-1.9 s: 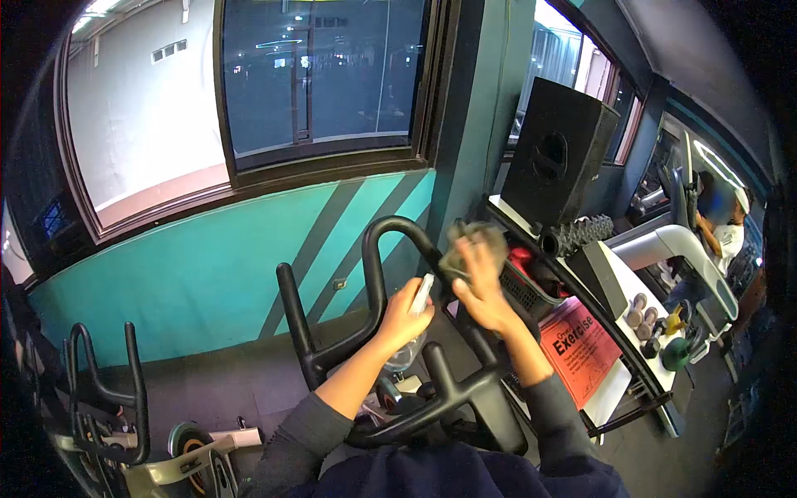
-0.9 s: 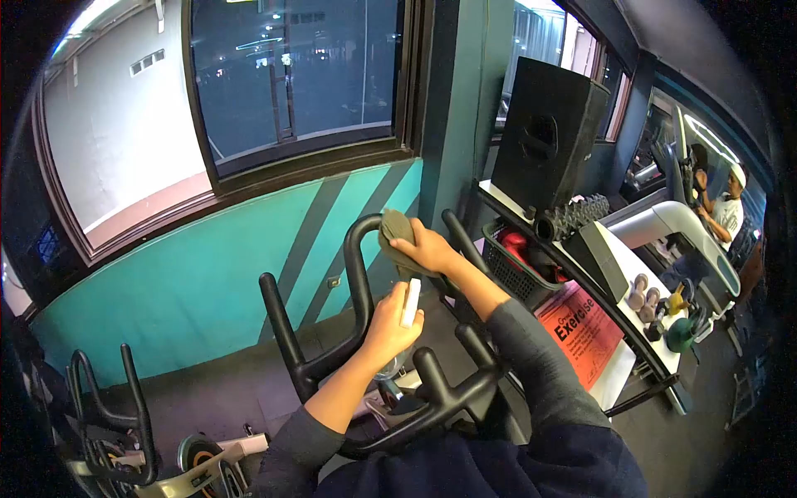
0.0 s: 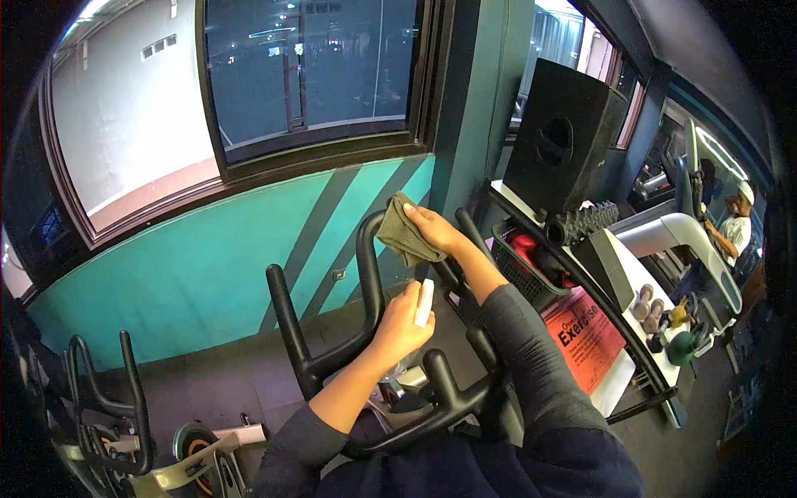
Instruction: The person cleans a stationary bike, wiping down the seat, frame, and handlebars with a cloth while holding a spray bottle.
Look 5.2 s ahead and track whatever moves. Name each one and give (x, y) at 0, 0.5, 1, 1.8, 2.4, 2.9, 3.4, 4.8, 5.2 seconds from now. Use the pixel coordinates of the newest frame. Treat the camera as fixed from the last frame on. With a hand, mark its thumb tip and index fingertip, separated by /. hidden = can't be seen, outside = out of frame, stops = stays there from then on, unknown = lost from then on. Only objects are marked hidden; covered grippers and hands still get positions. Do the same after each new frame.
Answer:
olive green cloth: (405, 233) (449, 272) (399, 232) (449, 270) (379, 222) (355, 232) (369, 226) (383, 222) (393, 216)
right hand: (404, 207)/(402, 217) (450, 292)/(462, 261) (398, 210)/(411, 212) (447, 291)/(459, 257) (373, 208)/(386, 211) (349, 225)/(357, 227) (337, 278)/(348, 272) (371, 192)/(373, 206) (389, 242)/(403, 212)

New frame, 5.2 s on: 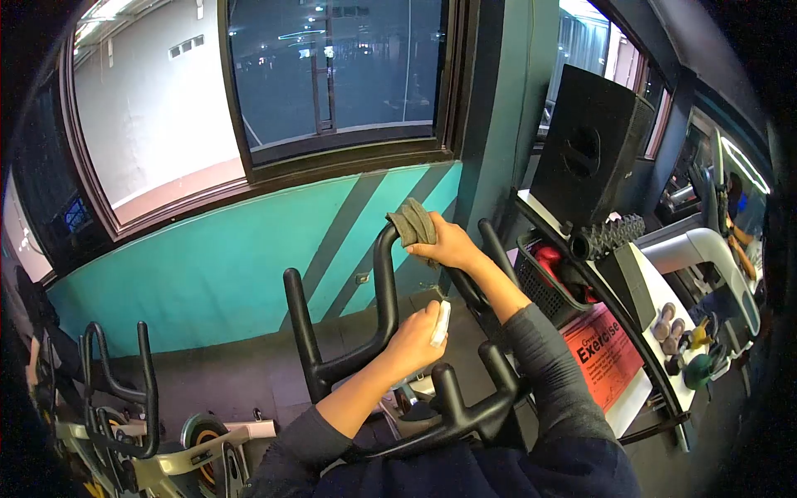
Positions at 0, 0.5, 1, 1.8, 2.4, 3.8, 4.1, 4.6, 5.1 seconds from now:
olive green cloth: (413, 225) (426, 237) (448, 261) (447, 270) (479, 297) (583, 281) (498, 271) (487, 232) (482, 239)
left hand: (447, 334)/(435, 320) (448, 334)/(436, 317) (447, 332)/(436, 316) (446, 333)/(436, 315) (449, 338)/(438, 322) (454, 339)/(442, 321) (453, 332)/(443, 315) (459, 340)/(451, 322) (449, 336)/(440, 321)
right hand: (407, 251)/(424, 221) (428, 261)/(446, 239) (448, 290)/(466, 265) (434, 268)/(453, 246) (479, 320)/(483, 282) (610, 274)/(600, 263) (505, 278)/(520, 251) (481, 238)/(496, 218) (479, 228)/(483, 222)

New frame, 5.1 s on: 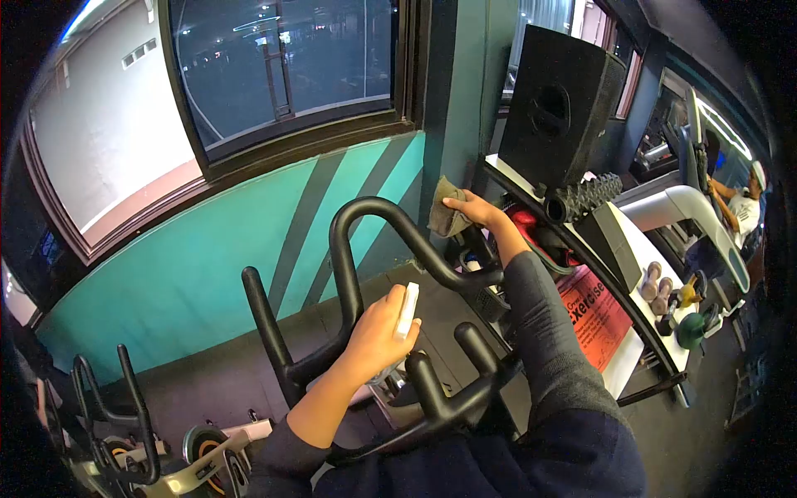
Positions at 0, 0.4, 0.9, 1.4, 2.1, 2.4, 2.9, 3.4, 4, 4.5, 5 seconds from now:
olive green cloth: (447, 209) (459, 223) (512, 270) (526, 298) (511, 281) (524, 295) (498, 360) (580, 308) (489, 384) (542, 483) (477, 417)
clear spray bottle with white trigger: (396, 337) (392, 342) (389, 345) (389, 358) (384, 349) (383, 352) stops
right hand: (442, 198)/(447, 191) (461, 240)/(461, 218) (510, 271)/(506, 286) (521, 318)/(533, 301) (503, 290)/(505, 283) (526, 306)/(534, 298) (497, 388)/(508, 373) (582, 342)/(591, 307) (499, 426)/(486, 394) (562, 496)/(553, 471) (484, 419)/(497, 400)

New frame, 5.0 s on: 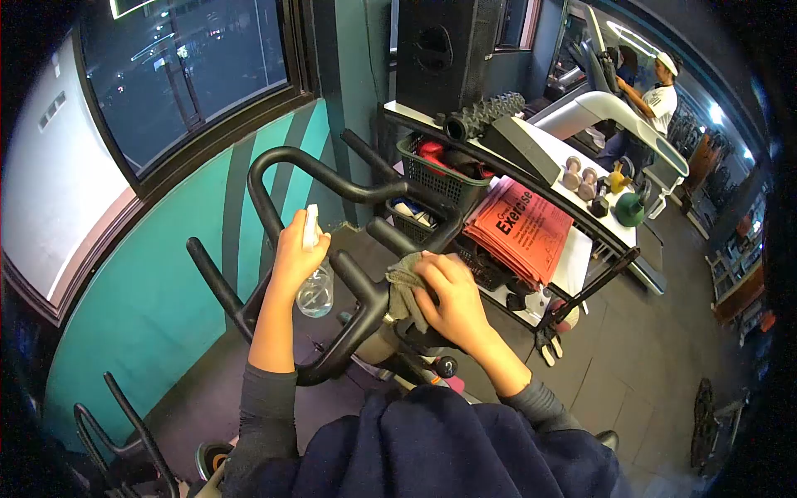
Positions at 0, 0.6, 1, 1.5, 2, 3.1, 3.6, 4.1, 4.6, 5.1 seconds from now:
olive green cloth: (408, 290) (428, 299) (457, 328) (431, 302) (438, 309) (366, 289) (330, 272) (326, 267) (322, 263) (335, 286)
clear spray bottle with white trigger: (314, 271) (312, 272) (289, 324) (373, 377) (356, 389) (352, 388) stops
left hand: (326, 234)/(314, 224) (323, 243)/(319, 227) (300, 308)/(276, 253) (374, 367)/(380, 332) (369, 368)/(380, 339) (369, 372)/(379, 340) (369, 371)/(378, 341) (368, 372)/(376, 344) stops
right hand: (418, 292)/(419, 268) (443, 323)/(434, 296) (463, 350)/(460, 322) (428, 323)/(432, 293) (434, 324)/(434, 302) (377, 303)/(365, 283) (332, 278)/(328, 264) (331, 284)/(324, 273) (320, 273)/(319, 257) (343, 300)/(338, 291)

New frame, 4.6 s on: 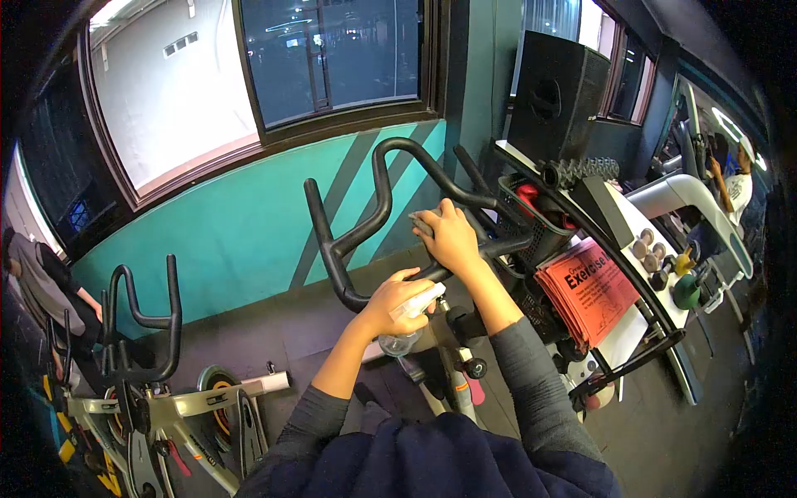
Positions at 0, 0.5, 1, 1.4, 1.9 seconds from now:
olive green cloth: (422, 224) (426, 241) (418, 213) (436, 251) (483, 248)
right hand: (418, 231)/(421, 218) (429, 254)/(427, 246) (412, 219)/(419, 211) (440, 270)/(434, 250) (488, 260)/(478, 236)

